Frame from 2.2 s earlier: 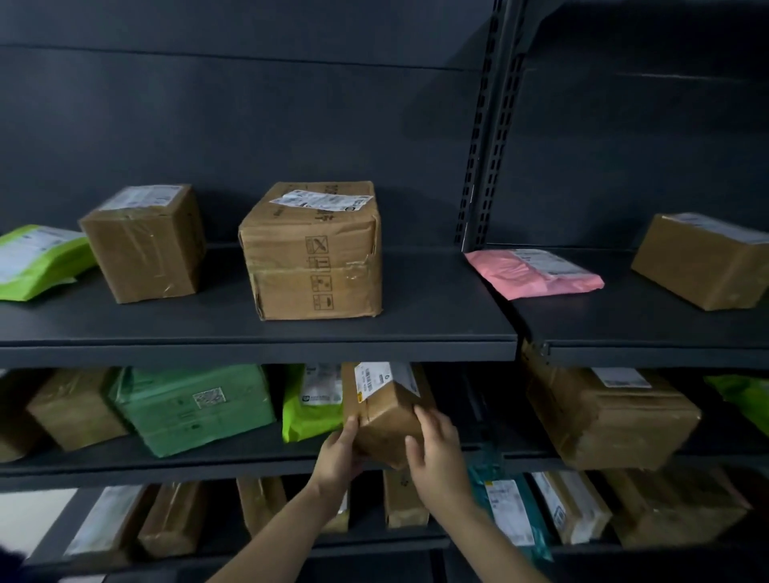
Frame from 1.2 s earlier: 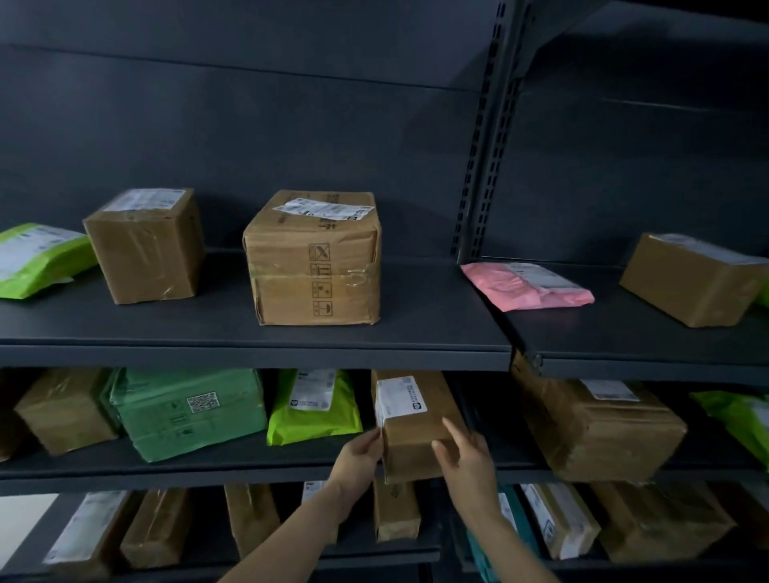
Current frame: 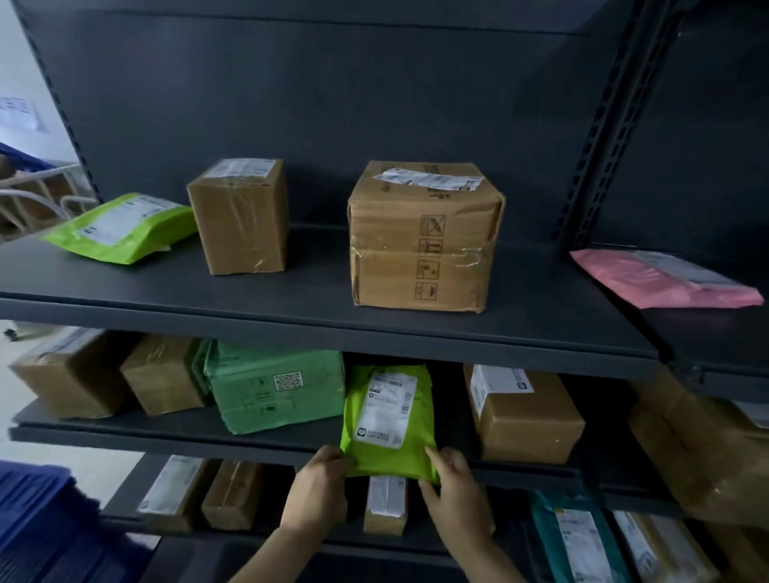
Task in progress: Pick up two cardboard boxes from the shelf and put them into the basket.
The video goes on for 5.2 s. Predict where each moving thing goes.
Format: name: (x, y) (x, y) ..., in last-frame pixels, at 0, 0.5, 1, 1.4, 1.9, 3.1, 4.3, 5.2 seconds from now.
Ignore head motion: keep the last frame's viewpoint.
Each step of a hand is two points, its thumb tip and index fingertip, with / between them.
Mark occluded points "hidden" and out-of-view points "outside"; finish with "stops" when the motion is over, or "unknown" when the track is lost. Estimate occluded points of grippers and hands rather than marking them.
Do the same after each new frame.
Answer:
lime green mailer bag: (388, 421) (407, 410) stops
green cardboard box: (274, 385) (274, 385) (274, 385) (269, 386) (238, 412) (289, 395) (273, 391) (273, 391)
cardboard box with red-stamped label: (165, 373) (165, 373) (165, 373) (165, 373) (165, 373) (165, 373) (175, 365) (124, 397)
left hand: (339, 480)/(352, 471) (358, 464)/(372, 435) (244, 451)/(234, 412) (206, 382)/(196, 364) (175, 415)/(170, 411) (222, 402)/(210, 364) (33, 368)/(24, 342) (52, 431)/(72, 403)
right hand: (421, 464)/(426, 429) (441, 459)/(446, 433) (375, 435)/(384, 399) (309, 373)/(345, 355) (292, 430)/(329, 413) (330, 412)/(361, 410) (131, 350)/(195, 337) (60, 439)/(145, 390)

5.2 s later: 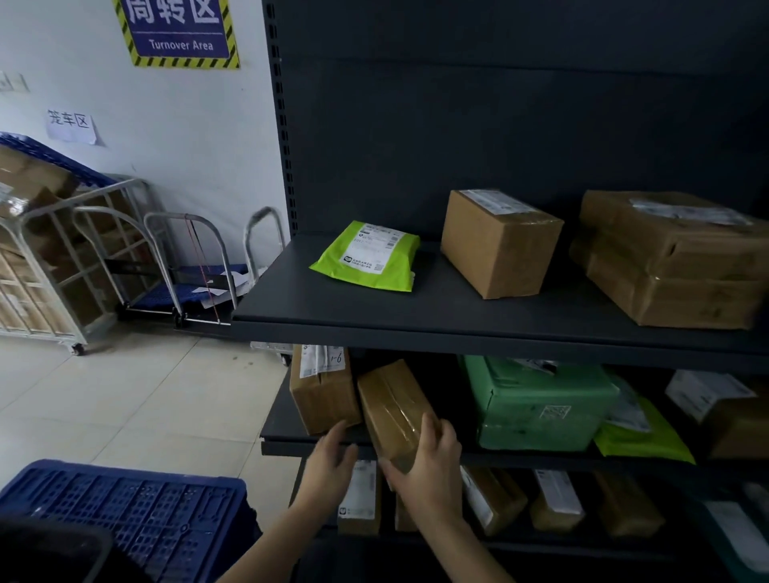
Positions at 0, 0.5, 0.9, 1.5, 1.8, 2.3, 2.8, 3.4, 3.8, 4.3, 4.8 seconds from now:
cardboard box with red-stamped label: (396, 411) (411, 423) (418, 443) (421, 443) (400, 432) (383, 398) (408, 461) (421, 484) (402, 442) (393, 399) (425, 442)
taped cardboard box marked 9-1: (323, 387) (323, 387) (323, 387) (323, 387) (323, 387) (319, 388) (331, 420) (337, 439) (328, 413) (329, 391) (327, 385)
left hand: (352, 444)/(346, 418) (394, 448)/(385, 436) (398, 461)/(385, 445) (394, 470)/(403, 461) (369, 454)/(377, 444) (303, 381)/(304, 381) (310, 443)/(301, 441) (318, 490)/(310, 456) (306, 445)/(296, 423) (307, 392)/(305, 379) (312, 465)/(298, 456)
right hand: (378, 452)/(428, 405) (414, 473)/(404, 435) (447, 470)/(447, 457) (435, 470)/(448, 437) (411, 457)/(428, 428) (394, 403)/(412, 388) (423, 490)/(438, 462) (439, 517)/(451, 482) (417, 468)/(433, 440) (400, 414)/(422, 398) (440, 472)/(457, 446)

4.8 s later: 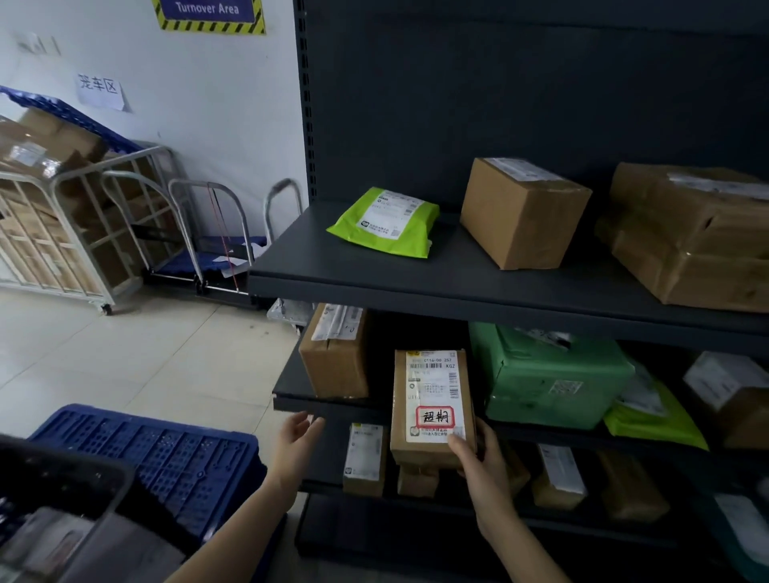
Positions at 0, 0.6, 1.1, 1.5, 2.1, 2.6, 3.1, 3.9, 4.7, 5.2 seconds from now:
cardboard box with red-stamped label: (433, 406) (459, 521) (441, 494) (453, 506) (473, 521) (454, 511) (466, 505) (461, 495) (473, 531) (462, 542)
small cardboard box with red-stamped label: (418, 481) (418, 481) (418, 481) (418, 481) (422, 483) (411, 479) (417, 485) (415, 490) (413, 512) (367, 544)
left hand: (321, 420)/(309, 412) (377, 522)/(351, 497) (382, 486)/(358, 457) (379, 487)/(356, 463) (417, 481)/(397, 459) (407, 477)/(388, 455) (420, 490)/(425, 468) (401, 491)/(403, 475) (399, 536)/(396, 508) outside/(338, 539)
right hand: (445, 434)/(464, 413) (470, 558)/(486, 529) (450, 518)/(459, 496) (465, 538)/(472, 505) (485, 550)/(497, 521) (465, 524)/(472, 510) (476, 520)/(481, 507) (471, 515)/(473, 499) (489, 574)/(491, 547) outside/(482, 544)

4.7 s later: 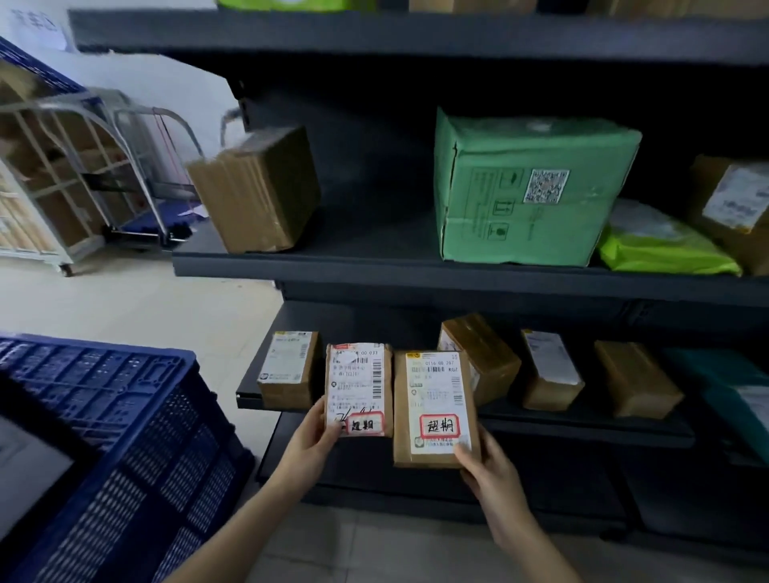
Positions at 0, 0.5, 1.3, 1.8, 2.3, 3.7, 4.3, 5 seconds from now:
cardboard box with red-stamped label: (434, 406) (381, 348) outside outside outside outside outside outside
small cardboard box with red-stamped label: (358, 389) (221, 330) hidden hidden outside outside outside outside
left hand: (342, 421)/(341, 394) (184, 403)/(190, 348) unknown
right hand: (451, 450)/(458, 426) (412, 412)/(416, 358) outside outside outside outside outside outside

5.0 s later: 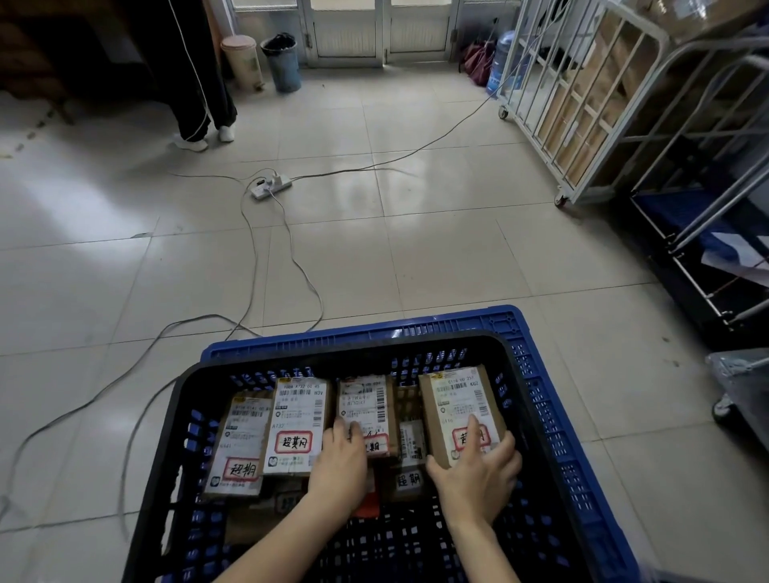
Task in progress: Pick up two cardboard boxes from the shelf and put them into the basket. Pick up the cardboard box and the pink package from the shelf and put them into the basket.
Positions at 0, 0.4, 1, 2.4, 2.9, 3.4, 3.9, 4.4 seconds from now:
cardboard box with red-stamped label: (463, 415) (458, 420) (459, 425) (463, 447) (463, 447) hidden hidden hidden
small cardboard box with red-stamped label: (367, 416) (367, 414) (365, 422) outside hidden hidden hidden hidden
left hand: (350, 462)/(355, 413) (350, 456)/(357, 407) (349, 460)/(362, 409) outside unknown
right hand: (424, 455)/(475, 416) (423, 454)/(470, 418) (441, 473)/(477, 437) unknown

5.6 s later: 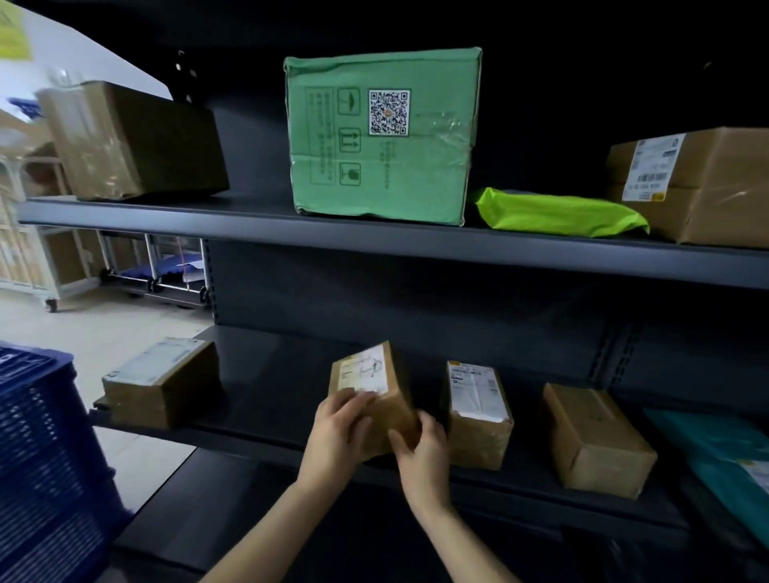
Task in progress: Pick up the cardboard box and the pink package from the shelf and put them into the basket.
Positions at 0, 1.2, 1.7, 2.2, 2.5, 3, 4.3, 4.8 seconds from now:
small taped cardboard box: (597, 439) (591, 426) (594, 429) (580, 432) (580, 431) (584, 438) stops
teal mailer bag: (721, 463) (721, 463) (721, 463) (721, 463) (721, 463) (721, 463) (742, 496) (743, 495)
left hand: (365, 414)/(374, 389) (528, 427)/(465, 387) (515, 440)/(472, 396) (513, 436)/(470, 393) (522, 437)/(471, 391) (650, 554)/(620, 485) outside/(765, 523) outside/(757, 489)
right hand: (391, 430)/(410, 409) (567, 431)/(621, 426) (556, 516)/(580, 457) (561, 445)/(626, 422) (559, 447)/(630, 417) (741, 550)/outside outside outside

